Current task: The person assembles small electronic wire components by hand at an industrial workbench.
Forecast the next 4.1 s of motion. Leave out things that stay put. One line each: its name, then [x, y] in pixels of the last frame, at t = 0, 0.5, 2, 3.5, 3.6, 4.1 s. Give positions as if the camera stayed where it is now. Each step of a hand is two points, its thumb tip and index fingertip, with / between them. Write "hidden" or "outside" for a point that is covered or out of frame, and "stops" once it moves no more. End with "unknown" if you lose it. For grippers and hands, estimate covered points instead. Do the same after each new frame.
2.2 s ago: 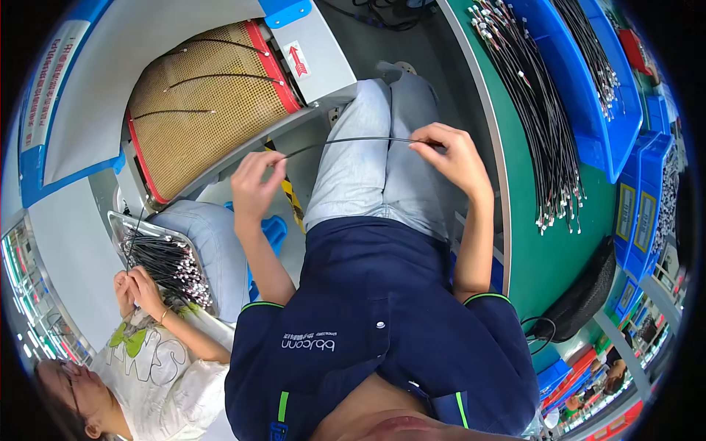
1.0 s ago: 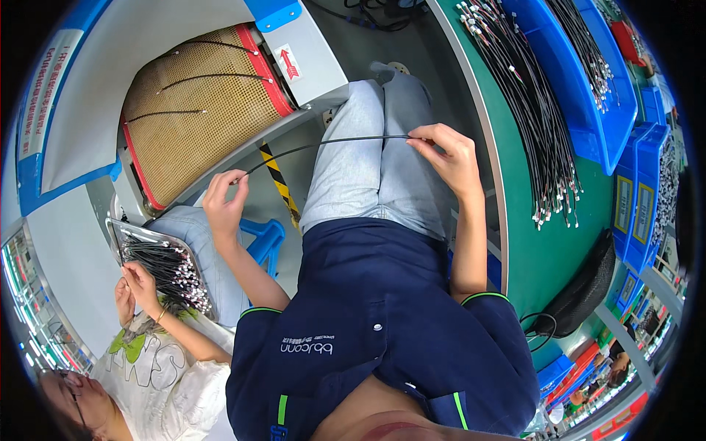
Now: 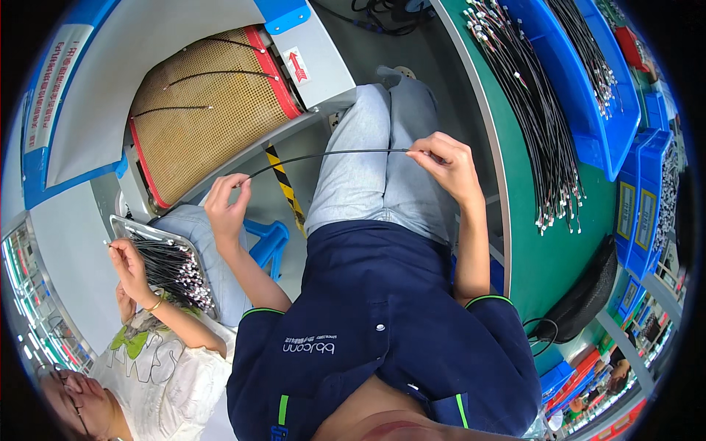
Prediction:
black cable with white connectors: [329, 152] [239, 122] [225, 96] stops
black cable with white connectors: hidden hidden [581, 147] [384, 160] [384, 160] [376, 165]
left hand: [245, 180]/[243, 176] [190, 133]/[187, 129] [296, 164]/[292, 147] [347, 182]/[348, 174] [347, 182]/[348, 174] [342, 174]/[340, 166]
right hand: [411, 153]/[415, 151] [311, 136]/[317, 131] [578, 151]/[581, 143] [359, 167]/[357, 163] stops

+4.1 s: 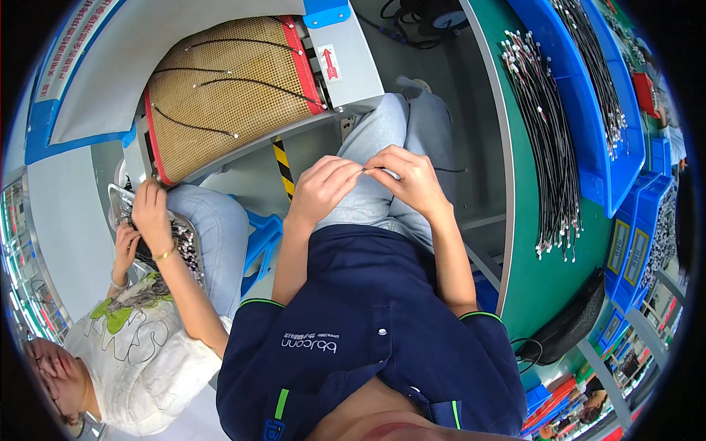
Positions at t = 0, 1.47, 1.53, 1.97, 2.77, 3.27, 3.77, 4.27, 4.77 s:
black cable with white connectors: [392, 171] [388, 155] [388, 155] [369, 148] [367, 148] [349, 147] [256, 94] [262, 75] [262, 75]
left hand: [357, 175]/[356, 166] [309, 165]/[308, 161] [310, 166]/[308, 162] [284, 166]/[283, 161] [265, 169]/[264, 164] [256, 164]/[255, 159] [204, 93]/[202, 89] [263, 116]/[262, 95] [339, 155]/[364, 176]
right hand: [371, 171]/[371, 166] [389, 160]/[388, 153] [387, 160]/[387, 154] [414, 155]/[417, 150] [430, 153]/[431, 151] [418, 160]/[423, 157] [323, 126]/[329, 117] [342, 147]/[346, 149] [343, 168]/[352, 193]

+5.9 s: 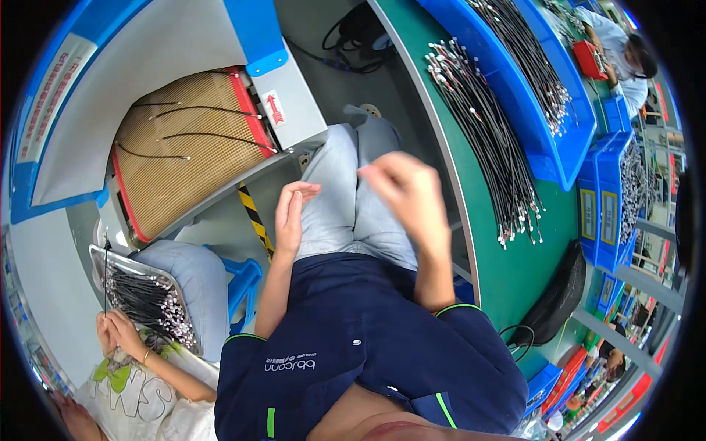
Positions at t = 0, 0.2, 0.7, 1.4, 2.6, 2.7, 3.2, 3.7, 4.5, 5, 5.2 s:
black cable with white connectors: hidden hidden [509, 152] [354, 195] [346, 202] [346, 203] [342, 202] [329, 193] [317, 188] [311, 194] [311, 195]
left hand: [293, 191]/[309, 185] [298, 195]/[306, 192] [314, 208]/[320, 208] [294, 201]/[299, 197] [316, 209]/[315, 200] [316, 212]/[316, 203] [315, 210]/[314, 206] [276, 206]/[272, 204] [242, 214]/[240, 211] [231, 220]/[229, 217] [231, 220]/[228, 217]
right hand: [370, 175]/[379, 176] [506, 161]/[514, 159] [520, 163]/[525, 165] [386, 203]/[377, 194] [331, 207]/[331, 201] [330, 208]/[331, 202] [338, 204]/[339, 201] [367, 196]/[365, 188] [387, 183]/[389, 176] [384, 183]/[389, 180] [386, 187]/[390, 184]

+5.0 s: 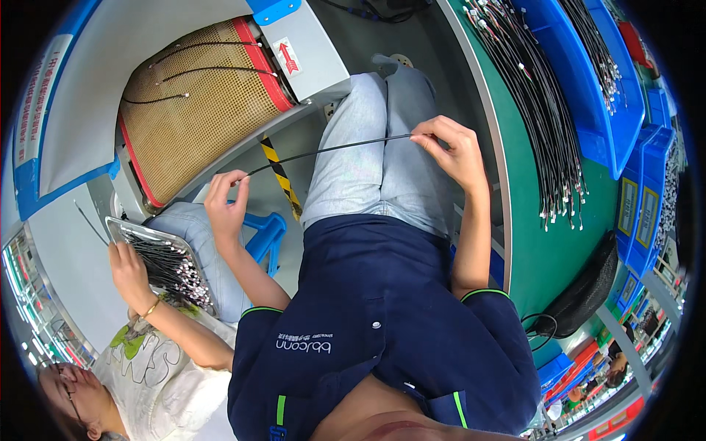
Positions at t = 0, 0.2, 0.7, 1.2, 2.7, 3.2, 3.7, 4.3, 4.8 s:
black cable with white connectors: [331, 149] [331, 150] [270, 162] [198, 114] [194, 90] stops
black cable with white connectors: hidden hidden hidden hidden hidden hidden hidden [593, 107] [380, 149]
left hand: [244, 179]/[241, 176] [243, 178]/[241, 176] [230, 172]/[226, 169] [171, 113]/[168, 112] [371, 133]/[381, 132] [358, 127]/[368, 126] [367, 162]/[374, 161] [367, 160]/[374, 159] [312, 154]/[316, 145]
right hand: [413, 139]/[418, 135] [414, 144]/[419, 140] [399, 143]/[404, 137] [298, 127]/[299, 112] [353, 158]/[345, 166] [357, 153]/[353, 160] [557, 131]/[569, 114] [603, 141]/[606, 135] [386, 155]/[384, 148]

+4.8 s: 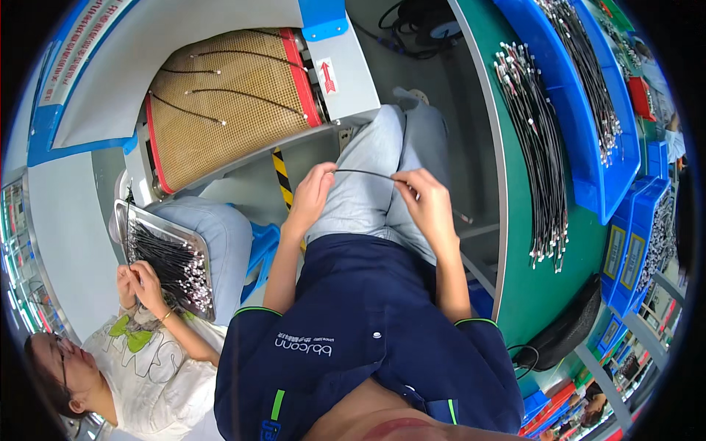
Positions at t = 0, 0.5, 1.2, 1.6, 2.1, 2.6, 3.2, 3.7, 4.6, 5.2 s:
black cable with white connectors: [392, 179] [400, 192] [393, 193] [387, 189] [367, 175] [359, 173] [355, 171] [353, 172] [305, 149] [262, 97]
left hand: [327, 174]/[332, 166] [361, 198]/[360, 188] [358, 197]/[359, 191] [356, 196]/[355, 191] [302, 186]/[300, 181] [285, 186]/[284, 181] [276, 188]/[275, 183] [272, 190]/[271, 185] [233, 153]/[231, 147] [222, 92]/[216, 76]
right hand: [399, 185]/[397, 179] [377, 195]/[374, 190] [370, 197]/[370, 192] [376, 194]/[375, 189] [422, 183]/[424, 178] [423, 180]/[424, 174] [420, 172]/[422, 167] [419, 174]/[421, 172] [384, 168]/[386, 163] [338, 160]/[347, 139]

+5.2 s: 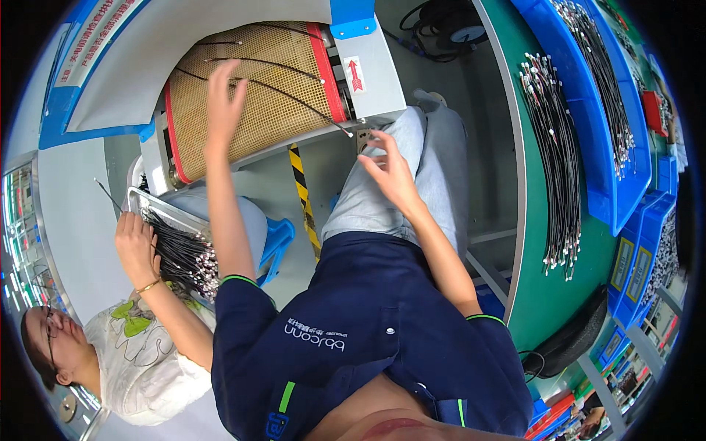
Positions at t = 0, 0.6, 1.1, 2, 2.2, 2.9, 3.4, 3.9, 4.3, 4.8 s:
black cable with white connectors: hidden hidden hidden [584, 177] [649, 212] [431, 194] [422, 191] [417, 194] [414, 194] [405, 187]
left hand: [248, 81]/[242, 64] [395, 184]/[403, 176] [392, 184]/[403, 177] [394, 185]/[404, 182] [391, 185]/[402, 180] [372, 192]/[377, 182] [373, 196]/[372, 187] [380, 196]/[376, 188] [378, 196]/[378, 189] [364, 188]/[365, 184]
right hand: [362, 157]/[372, 137] [394, 187]/[401, 193] [399, 189]/[404, 190] [593, 192]/[595, 197] [621, 234]/[626, 242] [396, 191]/[396, 185] [394, 191]/[392, 185] [396, 190]/[396, 186] [394, 195]/[393, 188] [402, 188]/[404, 183]

